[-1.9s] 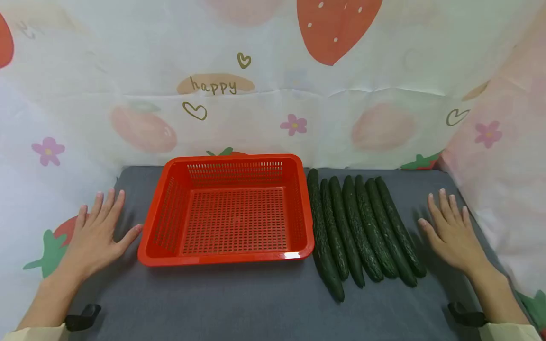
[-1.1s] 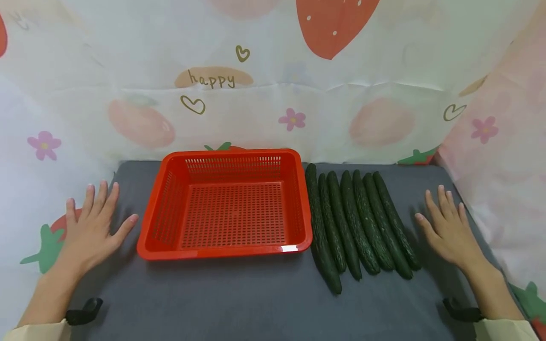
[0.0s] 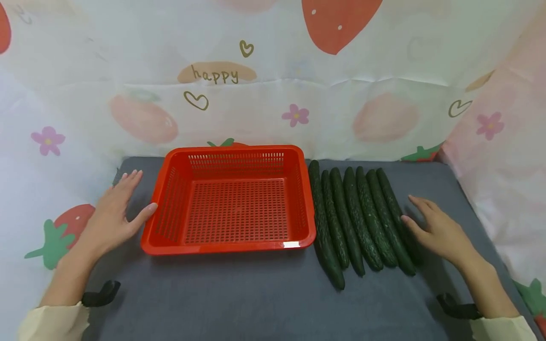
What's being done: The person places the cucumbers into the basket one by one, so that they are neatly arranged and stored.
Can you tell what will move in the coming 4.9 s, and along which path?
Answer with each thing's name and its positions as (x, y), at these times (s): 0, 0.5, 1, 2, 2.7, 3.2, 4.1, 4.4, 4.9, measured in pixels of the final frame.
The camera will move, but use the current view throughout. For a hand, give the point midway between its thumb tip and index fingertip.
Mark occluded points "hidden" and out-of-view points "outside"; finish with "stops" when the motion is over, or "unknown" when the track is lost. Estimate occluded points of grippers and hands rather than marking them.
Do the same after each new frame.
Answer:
dark green cucumber: (398, 217) (398, 217) (398, 217) (397, 216) (399, 215) (400, 200) (334, 180) (313, 174) (273, 179)
left hand: (153, 188) (157, 187) (165, 191) (171, 196) stops
right hand: (392, 206) (389, 207) (386, 210) (386, 208) (388, 211) (388, 199) (333, 189) (314, 188) (283, 194)

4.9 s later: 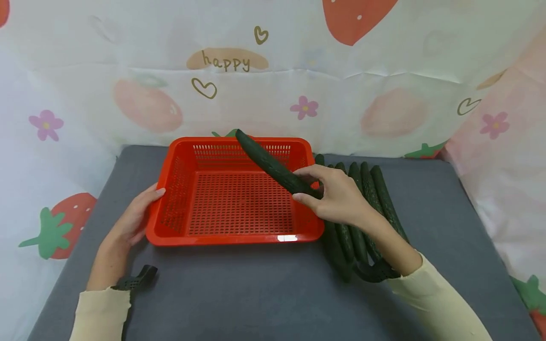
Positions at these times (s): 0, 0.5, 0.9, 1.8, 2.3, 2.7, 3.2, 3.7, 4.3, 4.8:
dark green cucumber: (281, 171) (249, 196) (234, 207) (241, 220) stops
right hand: (290, 187) (264, 199) (251, 206) (269, 199) (289, 197) (309, 193) (337, 191) (362, 191) (376, 202) (376, 206)

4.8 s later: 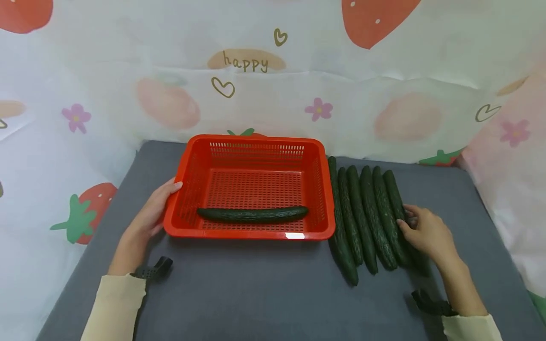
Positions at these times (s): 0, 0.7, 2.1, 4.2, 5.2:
dark green cucumber: (404, 223) (409, 221) (408, 211) (274, 183) (248, 202)
right hand: (388, 211) (392, 211) (394, 205) (284, 188) (252, 202)

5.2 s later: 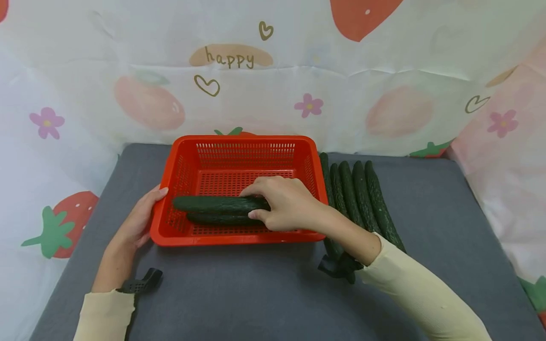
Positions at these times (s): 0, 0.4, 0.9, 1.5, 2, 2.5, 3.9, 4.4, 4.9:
dark green cucumber: (240, 206) (245, 229) stops
right hand: (244, 205) (244, 203) (266, 197) (288, 192) (309, 187) (333, 189) (373, 199) (370, 206) (372, 207)

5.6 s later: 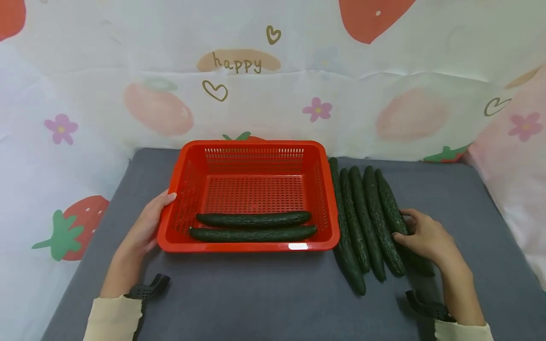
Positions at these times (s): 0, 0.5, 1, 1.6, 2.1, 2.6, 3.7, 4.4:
dark green cucumber: (396, 223) (398, 224) (401, 224) (400, 223) (400, 206) (377, 190) (301, 166) (261, 171)
right hand: (385, 219) (386, 219) (386, 218) (387, 215) (386, 201) (366, 190) (304, 175) (272, 178)

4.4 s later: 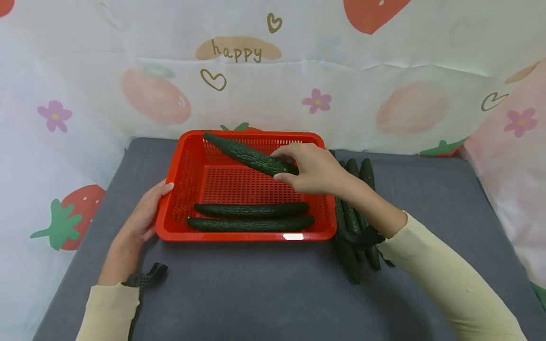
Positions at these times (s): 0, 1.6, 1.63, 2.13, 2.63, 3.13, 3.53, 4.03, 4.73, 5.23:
dark green cucumber: (260, 162) (251, 197) stops
right hand: (271, 170) (270, 159) (272, 159) (282, 170) (298, 177) (317, 177) (329, 180) (346, 185) (367, 188) (363, 193)

